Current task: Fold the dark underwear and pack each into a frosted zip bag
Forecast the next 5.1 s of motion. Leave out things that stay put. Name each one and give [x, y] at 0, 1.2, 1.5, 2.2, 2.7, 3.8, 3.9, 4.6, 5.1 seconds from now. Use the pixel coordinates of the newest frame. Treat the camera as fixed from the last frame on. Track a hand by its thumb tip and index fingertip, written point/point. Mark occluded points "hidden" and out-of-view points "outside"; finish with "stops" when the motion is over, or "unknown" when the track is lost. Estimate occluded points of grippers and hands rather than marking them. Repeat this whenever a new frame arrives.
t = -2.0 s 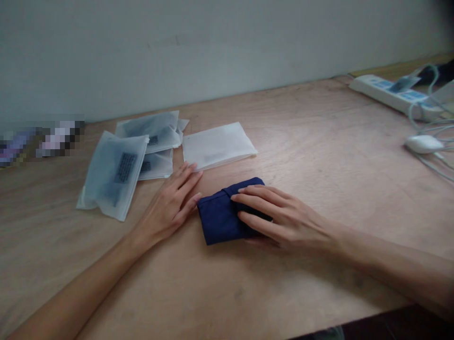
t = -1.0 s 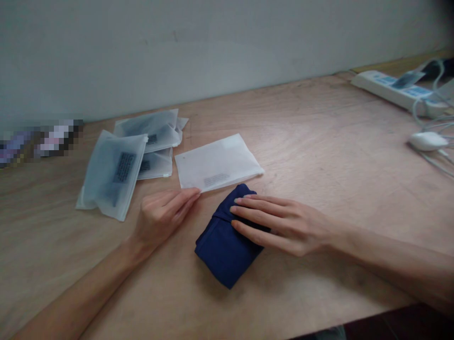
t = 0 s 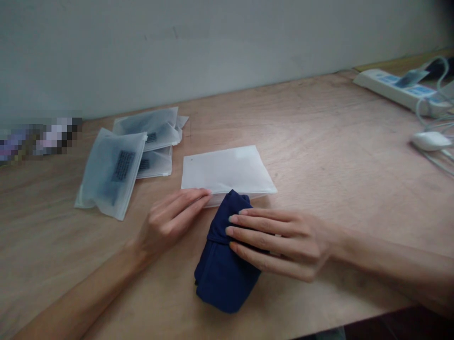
navy underwear: [228, 252] [243, 229] [246, 214] [245, 211] [241, 198] [235, 181] [235, 179] [233, 175] [222, 177]
frosted zip bag: [226, 174] [232, 176] [232, 187] [231, 189] [236, 189] [240, 185] [241, 184] [237, 179] [224, 180]
left hand: [197, 208]/[212, 200] [209, 220]/[221, 217] [207, 236]/[224, 236] [212, 245]/[233, 238] [214, 243]/[236, 242] [203, 225]/[215, 221] [201, 223]/[212, 218] [191, 202]/[202, 201] [198, 204]/[203, 205]
right hand: [259, 263]/[235, 251] [258, 219]/[233, 205] [261, 206]/[241, 193] [259, 212]/[239, 201] [260, 216]/[245, 214] [257, 216]/[240, 205] [263, 211]/[246, 203] [266, 209]/[256, 211] [261, 195]/[262, 198]

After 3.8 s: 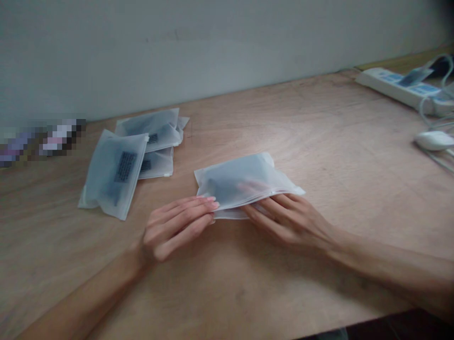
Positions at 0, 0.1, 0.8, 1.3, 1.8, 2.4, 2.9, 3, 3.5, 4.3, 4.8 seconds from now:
navy underwear: [236, 181] [236, 180] [234, 176] [224, 178] [219, 177] [216, 178] [214, 180] [215, 180] [214, 179] [224, 180] [221, 180]
frosted zip bag: [241, 185] [242, 184] [238, 180] [225, 181] [220, 180] [218, 181] [212, 186] [213, 185] [211, 185] [222, 184] [220, 184]
left hand: [204, 226]/[216, 221] [202, 223]/[213, 219] [192, 202]/[203, 201] [199, 204]/[204, 205] [198, 202]/[204, 204] [205, 205]/[207, 208] [254, 218]/[253, 213] [255, 216]/[254, 214] [250, 212]/[254, 210] [206, 213]/[212, 212] [210, 210]/[217, 211]
right hand: [258, 216]/[241, 205] [264, 211]/[247, 203] [267, 209]/[257, 212] [262, 195]/[262, 198] [263, 197]/[261, 201] [261, 196]/[261, 201] [257, 209]/[256, 211] [256, 210]/[256, 212] [257, 208]/[260, 213] [267, 203]/[274, 213] [259, 208]/[261, 212]

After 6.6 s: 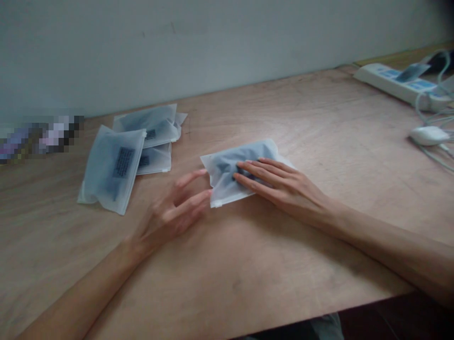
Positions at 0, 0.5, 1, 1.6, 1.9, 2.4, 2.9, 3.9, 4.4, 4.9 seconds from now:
navy underwear: [241, 169] [300, 124] [309, 120] stops
frosted zip bag: [243, 172] [300, 127] [311, 123] stops
frosted zip bag with white label: [113, 168] [113, 168] [113, 168] [113, 165] [112, 167] [195, 179] [203, 180] [209, 186] stops
navy underwear: [113, 167] [113, 167] [113, 167] [114, 164] [112, 166] [193, 177] [203, 176] [208, 181] stops
left hand: [201, 205]/[211, 194] [198, 194]/[203, 172] [198, 194]/[202, 174] [176, 184]/[161, 158] [176, 183]/[154, 151] [208, 215]/[220, 196] [198, 210]/[214, 201] [190, 202]/[203, 203] [198, 204]/[204, 205] [203, 211]/[210, 211]
right hand: [261, 188]/[238, 178] [300, 141]/[288, 134] [281, 157]/[269, 136] [257, 183]/[241, 173] [257, 184]/[243, 176] [257, 185]/[244, 169] [256, 194]/[256, 195] [261, 203]/[258, 206] [258, 200]/[262, 201] [256, 206]/[256, 208]

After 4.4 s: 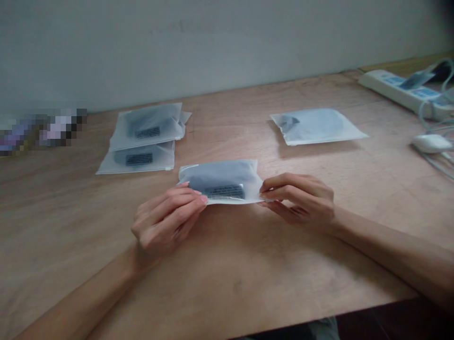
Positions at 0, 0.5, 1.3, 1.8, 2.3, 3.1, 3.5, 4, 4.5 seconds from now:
frosted zip bag with white label: [219, 183] [219, 186] [215, 187] [214, 184] [211, 187] [221, 178] [223, 171] [225, 171] [230, 173]
navy underwear: [219, 178] [219, 180] [218, 181] [216, 178] [214, 182] [222, 173] [221, 167] stops
left hand: [201, 203]/[208, 205] [206, 210]/[213, 210] [212, 212]/[219, 212] [218, 209]/[223, 204] [228, 220]/[235, 219] [204, 204]/[210, 204] [189, 197]/[188, 202] [202, 198]/[206, 198] [200, 200]/[205, 201]
right hand: [262, 202]/[265, 203] [260, 207]/[259, 209] [251, 211]/[251, 210] [253, 205]/[253, 206] [247, 217]/[247, 220] [261, 196]/[258, 202] [268, 185]/[264, 190] [265, 183]/[265, 187] [263, 227]/[242, 219]

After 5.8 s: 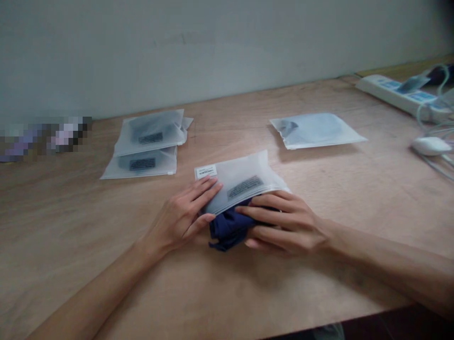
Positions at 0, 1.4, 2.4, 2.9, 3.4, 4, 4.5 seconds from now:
frosted zip bag with white label: [238, 182] [213, 145] stops
navy underwear: [238, 223] [251, 214] [237, 202] [225, 197] [221, 193] [219, 196] [219, 196]
left hand: [215, 217]/[221, 185] [203, 192]/[207, 170] [190, 201]/[193, 209] [189, 183]/[187, 179] [170, 168]/[164, 168] [178, 171]/[173, 171] [172, 174]/[169, 171]
right hand: [248, 241]/[251, 232] [269, 171]/[263, 179] [286, 166]/[290, 149] [270, 171]/[271, 146] [275, 170]/[274, 155] [273, 172]/[271, 166] [270, 170]/[268, 165]

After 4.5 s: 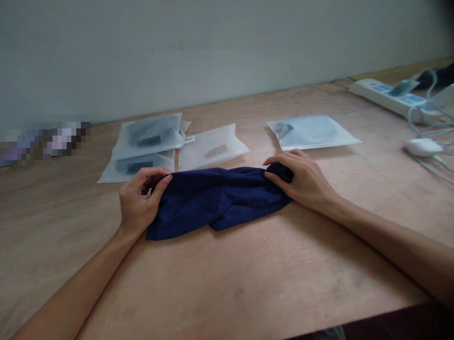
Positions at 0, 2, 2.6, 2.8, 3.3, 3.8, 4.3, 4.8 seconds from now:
navy underwear: [217, 199] [225, 228] [239, 232] [240, 233] [234, 231] [234, 228] [232, 226] [233, 222]
left hand: [170, 177]/[167, 174] [85, 266]/[148, 237] [199, 235]/[214, 205] [209, 267]/[227, 212] [205, 246]/[219, 204] [202, 261]/[213, 203] outside/[201, 278] [196, 274]/[184, 279]
right hand: [267, 173]/[265, 168] [357, 225]/[297, 200] [260, 191]/[252, 179] [257, 223]/[238, 188] [246, 209]/[232, 183] [257, 222]/[241, 182] [279, 270]/[276, 242] [292, 260]/[289, 257]

